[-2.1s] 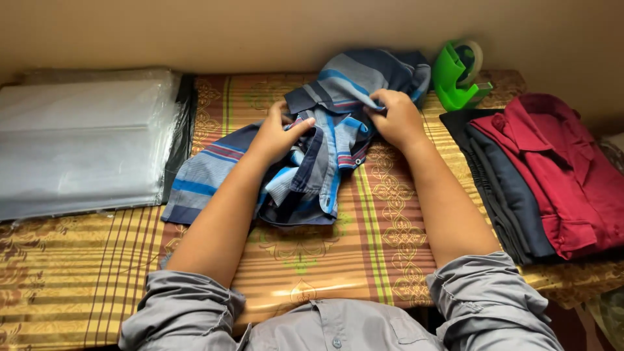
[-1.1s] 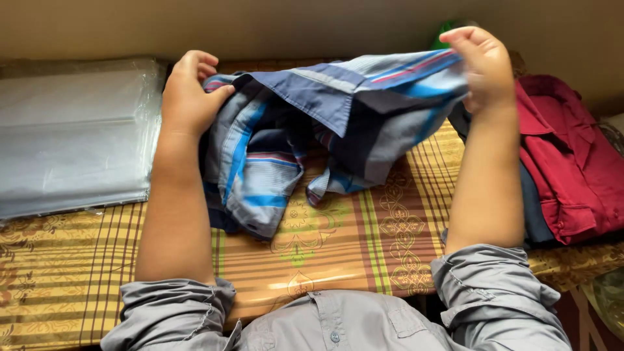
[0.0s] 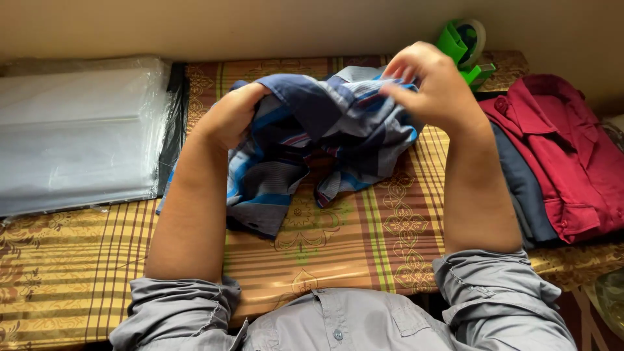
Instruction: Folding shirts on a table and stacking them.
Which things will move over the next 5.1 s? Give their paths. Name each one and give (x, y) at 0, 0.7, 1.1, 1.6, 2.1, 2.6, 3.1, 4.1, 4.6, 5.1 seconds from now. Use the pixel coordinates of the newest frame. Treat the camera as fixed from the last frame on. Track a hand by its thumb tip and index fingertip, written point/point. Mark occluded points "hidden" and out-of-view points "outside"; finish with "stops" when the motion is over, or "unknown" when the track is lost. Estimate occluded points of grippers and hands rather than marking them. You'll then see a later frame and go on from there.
blue striped button-up shirt: (312, 141) (309, 133) (337, 143) (335, 154) (304, 136) (325, 138) (319, 139) (313, 132) (321, 147) (329, 152)
left hand: (279, 87)/(290, 98) (381, 181)/(403, 129) (389, 243)/(426, 201) (368, 135)/(366, 139) (217, 59)/(221, 76) (250, 114)/(252, 114) (277, 77)/(274, 57) (299, 83)/(299, 76) (394, 226)/(406, 208) (397, 225)/(417, 202)
right hand: (381, 94)/(385, 84) (347, 136)/(338, 128) (361, 141)/(349, 131) (370, 128)/(351, 111) (417, 90)/(411, 78) (567, 3)/outside (392, 71)/(420, 24) (350, 96)/(348, 91) (342, 123)/(333, 111) (349, 117)/(339, 97)

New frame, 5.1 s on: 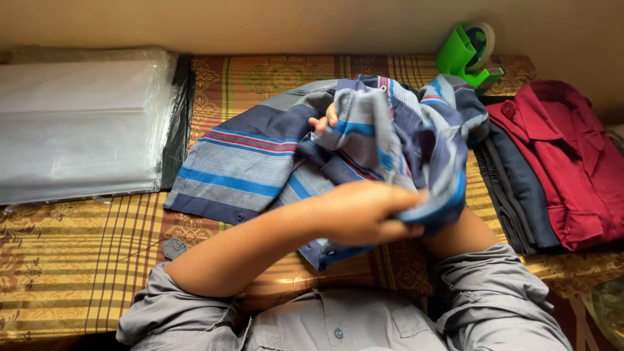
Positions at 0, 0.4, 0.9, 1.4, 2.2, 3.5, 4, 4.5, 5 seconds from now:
blue striped button-up shirt: (336, 151) (327, 126) (324, 102) (319, 102) (324, 114) (333, 137) (355, 166) (345, 152) (335, 142)
left hand: (404, 226)/(424, 203) (271, 64)/(256, 25) (216, 45)/(200, 21) (173, 28)/(170, 16) (218, 72)/(232, 28) (313, 145)/(301, 95) (375, 154)/(384, 132) (334, 137)/(317, 91) (243, 46)/(241, 50)
right hand: (357, 116)/(348, 95) (366, 102)/(352, 80) (480, 22)/(485, 17) (480, 25)/(518, 4) (494, 32)/outside (383, 78)/(399, 70) (375, 80)/(377, 88) (389, 64)/(378, 52) (416, 53)/(422, 36)

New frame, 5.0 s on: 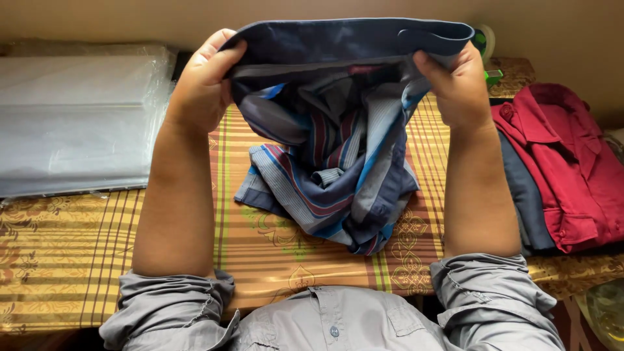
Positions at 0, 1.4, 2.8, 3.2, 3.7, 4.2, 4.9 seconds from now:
blue striped button-up shirt: (336, 141) (321, 152) (313, 167) (310, 166) (310, 161) (320, 144) (310, 156)
left hand: (245, 43)/(243, 48) (224, 75)/(222, 49) (310, 146)/(311, 130) (285, 149)/(259, 123) (274, 149)/(269, 113) (163, 77)/(151, 65) (228, 67)/(221, 74)
right hand: (418, 53)/(424, 37) (430, 64)/(447, 55) (323, 150)/(325, 136) (350, 170)/(344, 128) (349, 158)/(351, 131) (487, 99)/(508, 55) (377, 59)/(374, 52)

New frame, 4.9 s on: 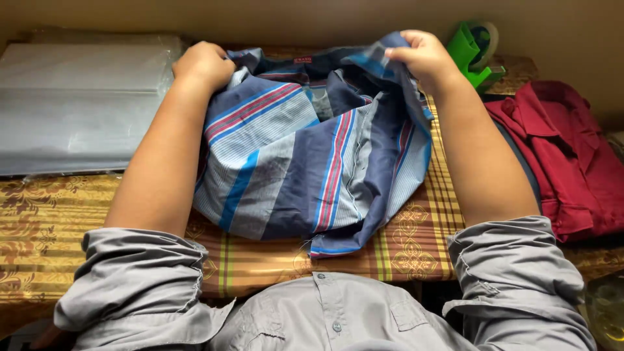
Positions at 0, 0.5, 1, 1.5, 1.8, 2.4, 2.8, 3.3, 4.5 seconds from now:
left hand: (233, 58)/(226, 65) (300, 163)/(315, 134) (232, 201)/(249, 175) (259, 118)/(251, 74) (244, 80)/(249, 79) (194, 87)/(188, 61) (240, 159)/(232, 149) (171, 116)/(167, 116) (268, 177)/(257, 173)
right hand: (385, 53)/(383, 46) (330, 227)/(307, 177) (397, 214)/(382, 211) (367, 110)/(364, 65) (379, 80)/(373, 78) (403, 90)/(406, 66) (416, 155)/(415, 142) (469, 99)/(472, 91) (266, 91)/(270, 82)

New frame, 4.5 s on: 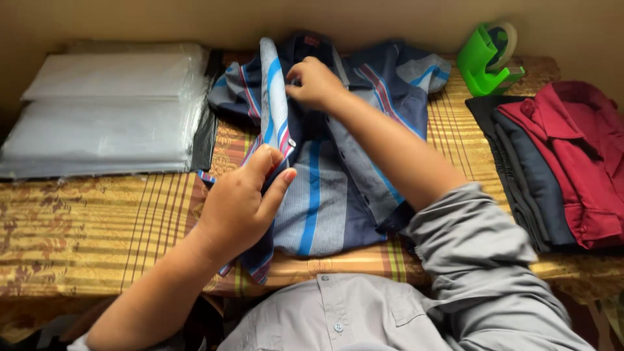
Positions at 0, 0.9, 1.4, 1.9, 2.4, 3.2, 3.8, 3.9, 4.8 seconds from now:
blue striped button-up shirt: (322, 151) (323, 149) (334, 153) (337, 149) (336, 153) (336, 152) (334, 151) (333, 151) (338, 151)
left hand: (289, 175)/(278, 170) (336, 283)/(346, 237) (338, 174)/(325, 153) (337, 192)/(324, 186) (329, 92)/(328, 87) (330, 88)/(329, 73) (322, 86)/(323, 73) (322, 86)/(323, 74) (327, 62)/(324, 65)
right hand: (286, 92)/(290, 83) (321, 67)/(311, 49) (340, 138)/(354, 124) (377, 123)/(384, 130) (341, 103)/(346, 103) (337, 82)/(342, 72) (338, 100)/(329, 89) (337, 101)/(329, 88) (361, 60)/(369, 63)

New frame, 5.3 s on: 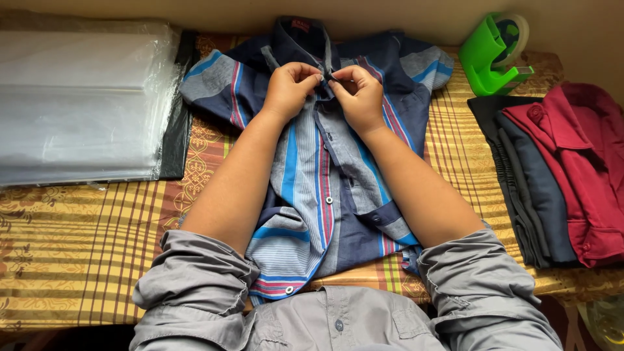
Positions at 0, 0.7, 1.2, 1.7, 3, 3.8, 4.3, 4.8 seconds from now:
left hand: (321, 76)/(321, 74) (324, 80)/(316, 69) (317, 78)/(312, 66) (319, 76)/(318, 73) (319, 81)/(321, 65) (318, 82)/(321, 64) (311, 60)/(310, 31) (306, 67)/(312, 58)
right hand: (330, 81)/(333, 77) (328, 81)/(326, 73) (334, 84)/(321, 77) (323, 87)/(334, 74) (327, 77)/(328, 73) (327, 83)/(330, 82) (330, 75)/(334, 63) (311, 100)/(330, 91)

